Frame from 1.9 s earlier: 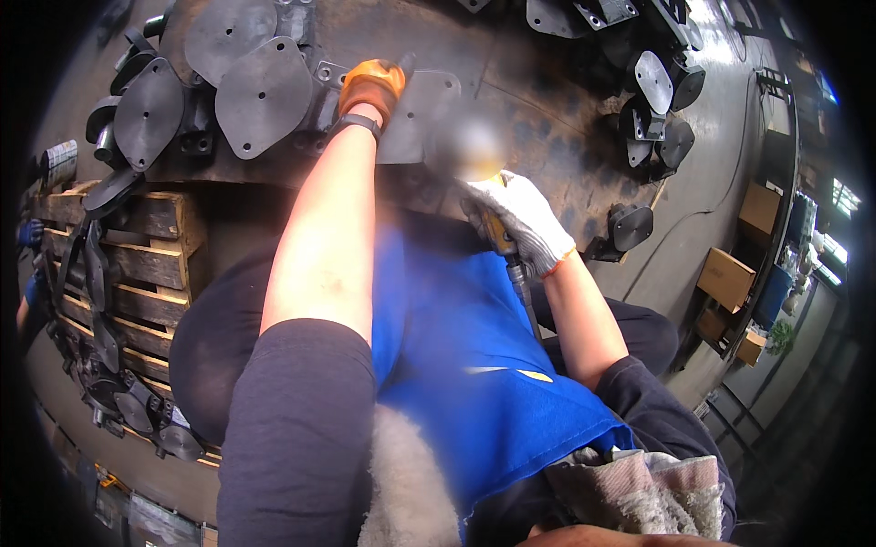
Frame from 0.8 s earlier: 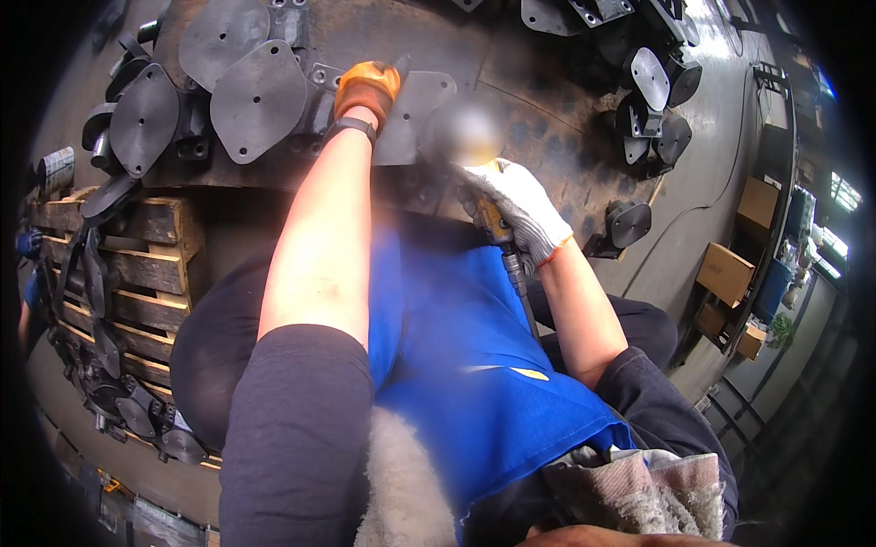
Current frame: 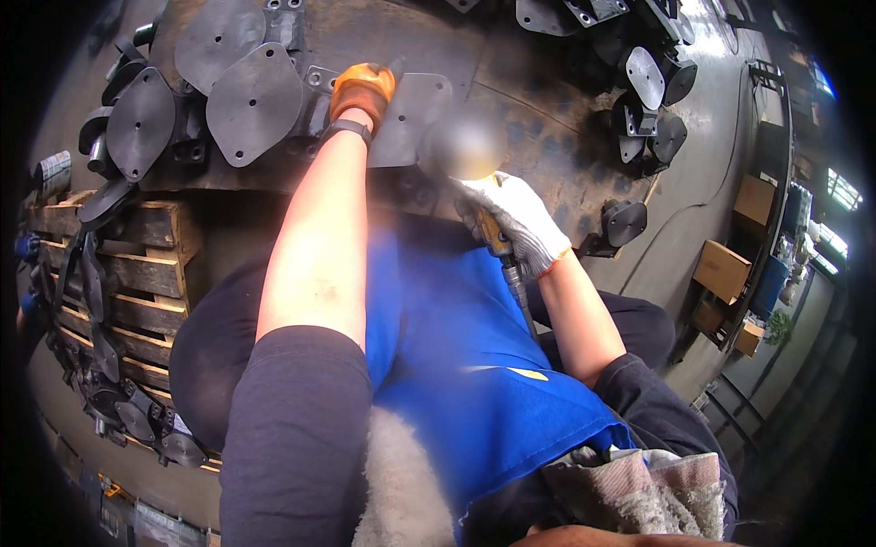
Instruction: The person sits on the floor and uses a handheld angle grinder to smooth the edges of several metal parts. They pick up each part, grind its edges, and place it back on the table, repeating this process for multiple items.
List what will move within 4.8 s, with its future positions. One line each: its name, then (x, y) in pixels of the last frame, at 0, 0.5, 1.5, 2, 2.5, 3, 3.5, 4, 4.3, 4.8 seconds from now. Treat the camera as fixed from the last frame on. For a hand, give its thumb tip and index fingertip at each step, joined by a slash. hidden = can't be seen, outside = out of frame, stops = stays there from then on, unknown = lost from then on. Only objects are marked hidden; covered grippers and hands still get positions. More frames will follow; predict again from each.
yellow pneumatic angle grinder: (486, 205) (493, 199) (495, 199) (491, 192) (491, 194) (489, 189) (488, 196) (517, 222) (514, 221) (478, 190)
metal bracket with large diamond-shaped plate: (402, 119) (403, 119) (405, 118) (403, 117) (403, 119) (401, 119) (399, 120) (393, 119) (380, 112) (396, 116)
left hand: (399, 64)/(384, 74) (398, 61)/(379, 75) (401, 59)/(379, 73) (395, 66)/(381, 75) (389, 66)/(382, 75) (398, 60)/(382, 72) (398, 61)/(379, 73) (373, 69)/(356, 83) (357, 69)/(340, 84) (366, 74)/(353, 83)
right hand: (459, 183)/(464, 204) (465, 173)/(474, 193) (468, 174)/(479, 193) (463, 174)/(475, 190) (461, 177)/(473, 194) (459, 174)/(469, 191) (459, 177)/(467, 196) (497, 209)/(496, 223) (489, 210)/(493, 223) (445, 177)/(459, 193)

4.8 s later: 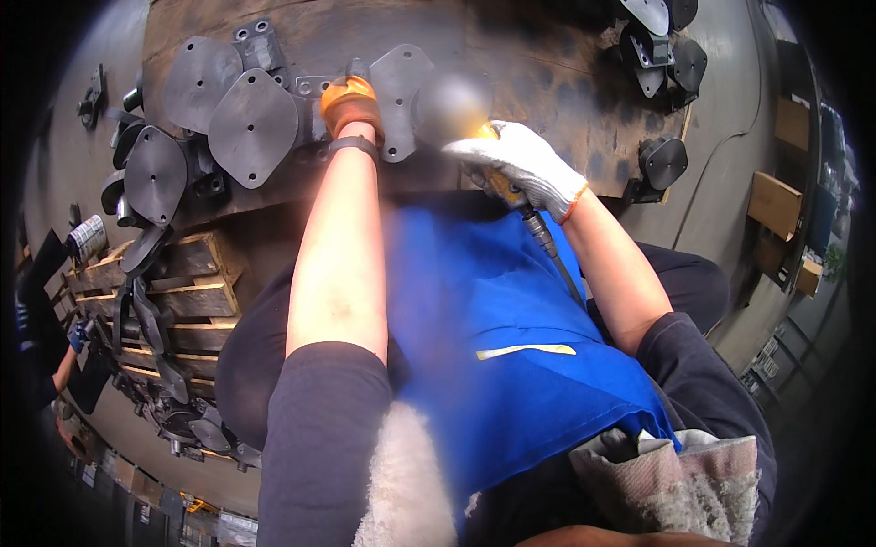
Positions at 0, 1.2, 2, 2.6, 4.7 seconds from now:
yellow pneumatic angle grinder: (490, 156) (529, 178) (531, 168) (526, 191) (525, 165)
metal bracket with large diamond-shaped plate: (401, 100) (380, 102) (380, 102) (379, 102) (369, 103)
left hand: (358, 68)/(350, 79) (350, 63)/(334, 87) (341, 64)/(332, 89) (342, 80)/(332, 80) (338, 76)/(326, 88)
right hand: (452, 150)/(473, 162) (507, 169)/(505, 180) (505, 161)/(507, 171) (500, 194)/(506, 196) (504, 160)/(503, 168)

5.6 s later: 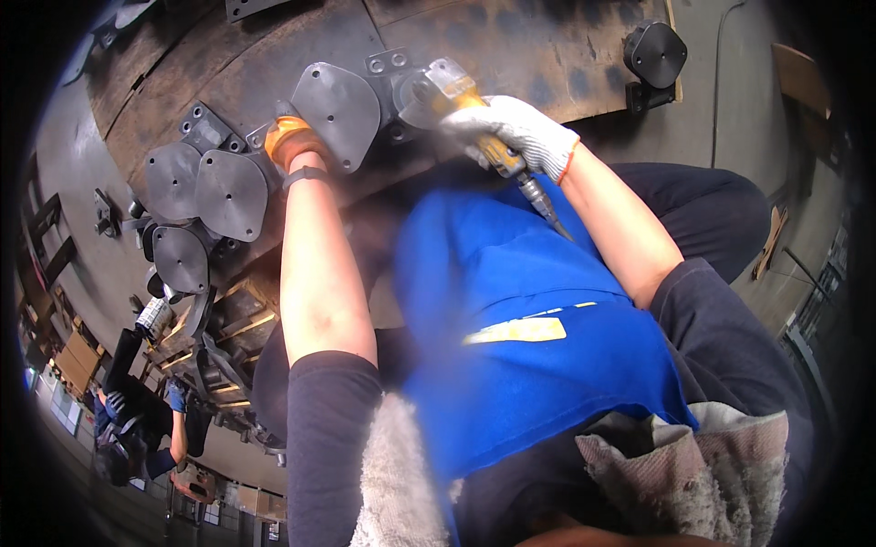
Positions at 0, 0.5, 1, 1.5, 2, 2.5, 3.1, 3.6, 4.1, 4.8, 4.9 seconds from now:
yellow pneumatic angle grinder: (482, 124) (493, 127) (487, 115) (494, 122) (493, 137) (502, 141) (497, 145) (494, 145) (495, 141) (480, 128) (484, 130)
left hand: (299, 117)/(285, 109) (288, 102)/(293, 116) (292, 113)/(292, 116) (295, 123)/(289, 117) (297, 115)/(290, 112) (297, 113)/(289, 115) (297, 118)/(286, 112) (296, 115)/(291, 111) (299, 115)/(292, 109) (293, 113)/(287, 118) (293, 120)/(286, 117)
right hand: (447, 121)/(454, 136) (460, 128)/(469, 140) (453, 116)/(463, 124) (464, 128)/(477, 136) (457, 148)/(473, 146) (472, 152)/(486, 148) (466, 159)/(478, 152) (462, 160)/(474, 151) (463, 153)/(480, 144) (446, 134)/(458, 137) (446, 134)/(459, 137)

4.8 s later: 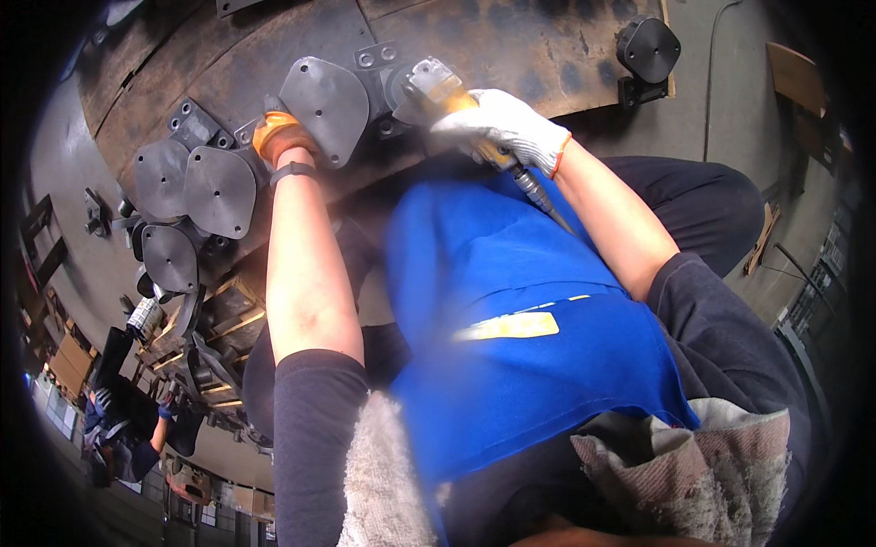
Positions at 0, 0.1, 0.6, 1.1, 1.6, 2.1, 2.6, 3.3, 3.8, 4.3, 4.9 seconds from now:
yellow pneumatic angle grinder: (472, 122) (476, 124) (468, 132) (478, 144) (692, 93) (707, 86) (730, 95) (796, 241) (758, 150) (730, 66) (609, 68)
metal bracket with large diamond-shaped plate: (322, 111) (323, 109) (323, 109) (324, 110) (341, 100) (340, 84) (193, 114) stops
left hand: (285, 107)/(278, 113) (285, 114)/(277, 111) (285, 117)/(280, 109) (292, 113)/(277, 105) (299, 89)/(299, 99) (303, 71)/(286, 76) (135, 157)/(144, 160) (474, 174)/(452, 158) (483, 216)/(456, 168) (349, 261)/(334, 246) (463, 265)/(453, 256)
right hand: (438, 128)/(450, 131) (438, 128)/(451, 131) (439, 140)/(451, 142) (450, 152)/(462, 151) (693, 105)/(656, 85) (712, 70)/(665, 54) (731, 64)/(701, 55) (815, 235)/(791, 206) (753, 150)/(728, 119) (730, 66)/(704, 52) (590, 73)/(588, 67)

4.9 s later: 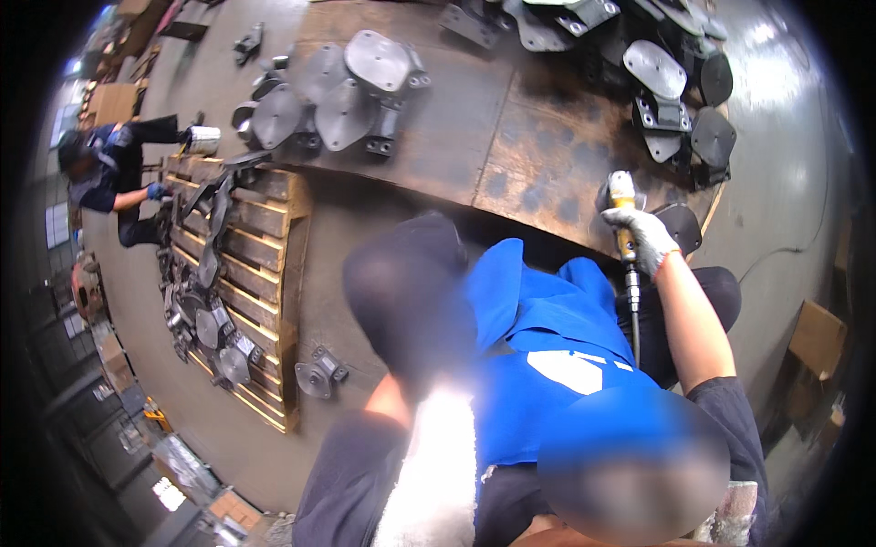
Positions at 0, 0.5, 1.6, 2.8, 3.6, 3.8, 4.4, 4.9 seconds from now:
yellow pneumatic angle grinder: (624, 219) (606, 215) (601, 219) (758, 315) (763, 297) (763, 295) (677, 220) (610, 227)
dark metal bracket with rounded plate: (677, 228) (677, 228) (677, 228) (677, 228) (587, 176) (501, 147) (508, 178) (508, 178)
left hand: (434, 300)/(432, 292) (425, 310)/(422, 303) (608, 142)/(590, 113) (587, 164)/(572, 160) (552, 177)/(547, 162) (479, 150)/(470, 152) (549, 153)/(529, 132) (575, 158)/(562, 136)
right hand: (608, 214)/(611, 212) (584, 214)/(597, 221) (584, 216)/(590, 219) (776, 310)/(772, 283) (779, 289)/(768, 263) (781, 278)/(768, 254) (670, 200)/(669, 203) (596, 224)/(598, 224)

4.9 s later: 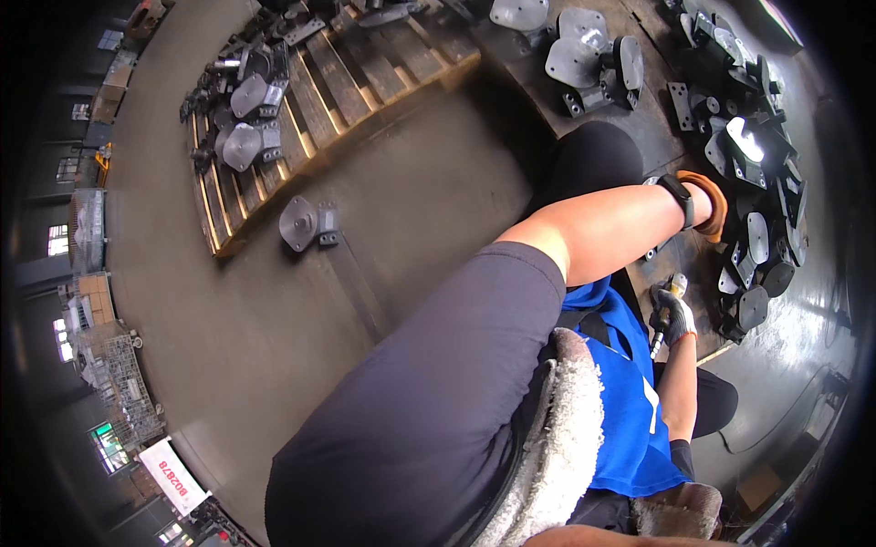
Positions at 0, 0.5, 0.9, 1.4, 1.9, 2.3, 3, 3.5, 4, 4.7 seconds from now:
left hand: (709, 236)/(705, 219) (716, 263)/(719, 245) (713, 261)/(716, 245) (715, 261)/(717, 247) (699, 224)/(694, 204) (703, 211)/(696, 189) (701, 221)/(694, 205) (698, 218)/(691, 200) (681, 222)/(675, 203) (652, 214)/(641, 195)

